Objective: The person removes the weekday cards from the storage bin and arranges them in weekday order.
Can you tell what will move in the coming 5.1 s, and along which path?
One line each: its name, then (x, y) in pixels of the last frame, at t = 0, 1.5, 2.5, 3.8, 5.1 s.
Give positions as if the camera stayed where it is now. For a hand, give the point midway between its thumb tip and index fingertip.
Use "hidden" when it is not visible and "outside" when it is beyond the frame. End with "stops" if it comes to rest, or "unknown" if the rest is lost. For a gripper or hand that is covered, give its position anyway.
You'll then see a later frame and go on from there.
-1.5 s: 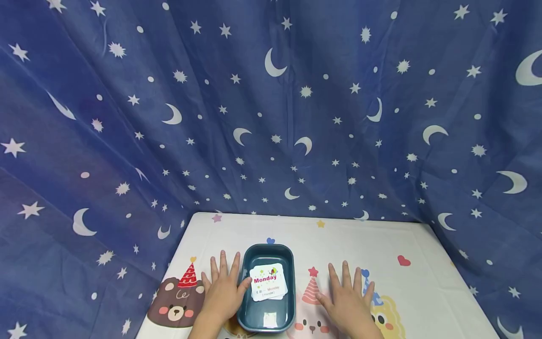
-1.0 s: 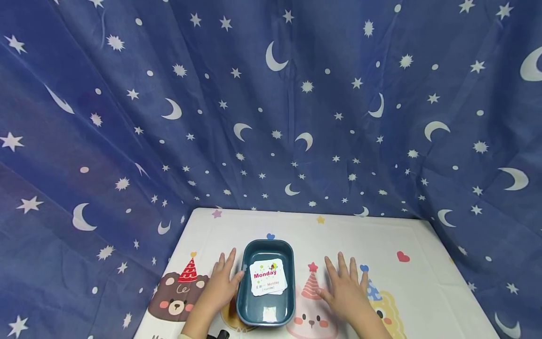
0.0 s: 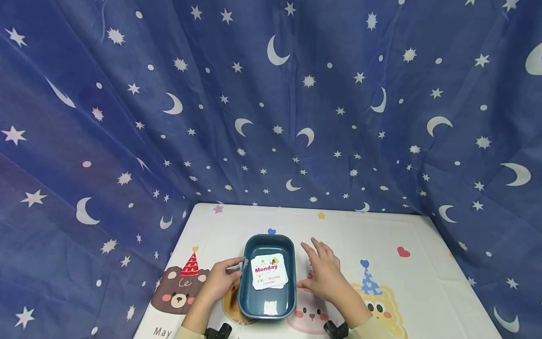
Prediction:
right hand: (299, 264) (262, 266) (261, 269) (263, 270) (260, 266)

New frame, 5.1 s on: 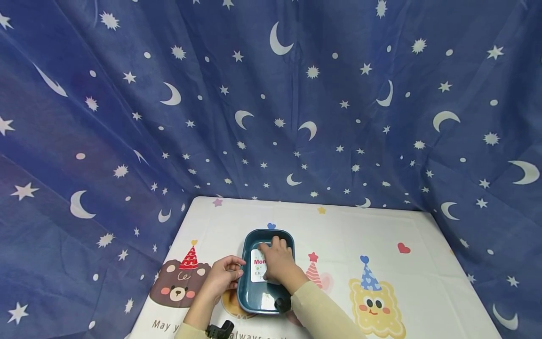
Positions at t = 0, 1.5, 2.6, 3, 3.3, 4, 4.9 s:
white Monday card: (267, 266) (264, 262) (282, 248) (300, 243) (310, 240) (313, 251) (313, 255)
right hand: (259, 262) (268, 246) (290, 236) (306, 230) (316, 228) (317, 239) (317, 244)

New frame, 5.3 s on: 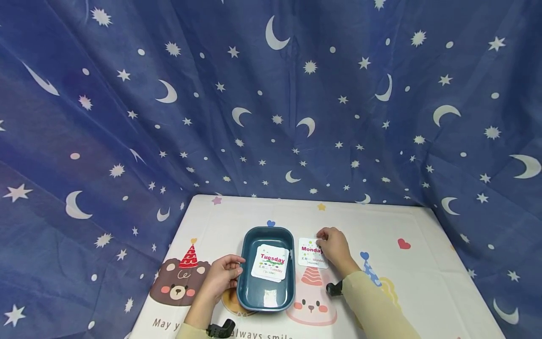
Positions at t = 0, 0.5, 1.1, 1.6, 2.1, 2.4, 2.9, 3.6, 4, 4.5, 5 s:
right hand: (317, 239) (318, 236) (315, 229) (304, 225) (290, 229) (284, 234) (271, 242) (260, 253) (259, 255) (264, 256) (264, 255)

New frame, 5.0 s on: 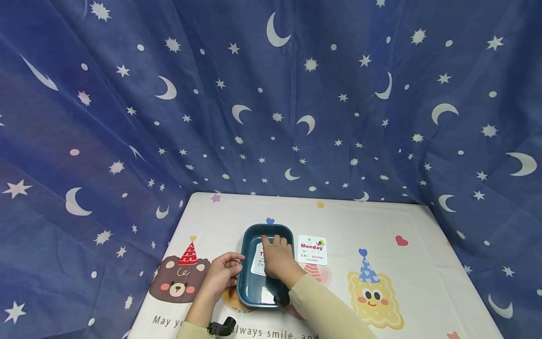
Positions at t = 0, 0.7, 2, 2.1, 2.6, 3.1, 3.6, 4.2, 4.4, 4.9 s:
white Tuesday card: (270, 258) (270, 259) (267, 257) (267, 257) (268, 254) (271, 249) (273, 248) (297, 246) (307, 246) (328, 250)
right hand: (264, 252) (263, 256) (261, 248) (262, 247) (265, 244) (268, 238) (273, 236) (297, 234) (308, 234) (327, 238)

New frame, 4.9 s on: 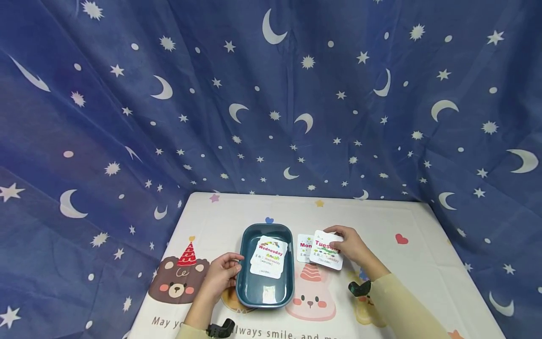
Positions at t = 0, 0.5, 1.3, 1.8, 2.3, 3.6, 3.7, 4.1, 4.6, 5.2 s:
white Tuesday card: (327, 250) (341, 252) stops
right hand: (326, 238) (338, 241) (339, 241) (340, 242) (341, 243) (341, 235) (340, 234) (331, 231) (320, 231) (301, 233)

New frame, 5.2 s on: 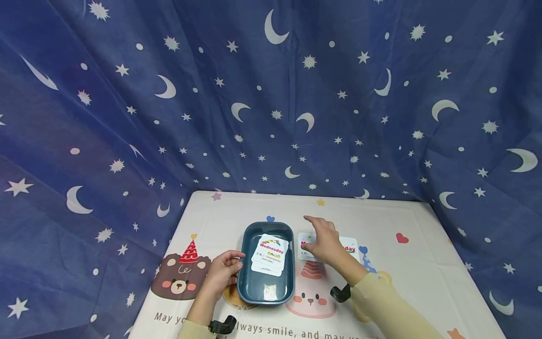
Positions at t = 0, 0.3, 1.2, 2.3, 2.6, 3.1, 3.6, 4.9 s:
right hand: (302, 231) (295, 232) (266, 239) (261, 247) (264, 247) (266, 245) (264, 246) (263, 240)

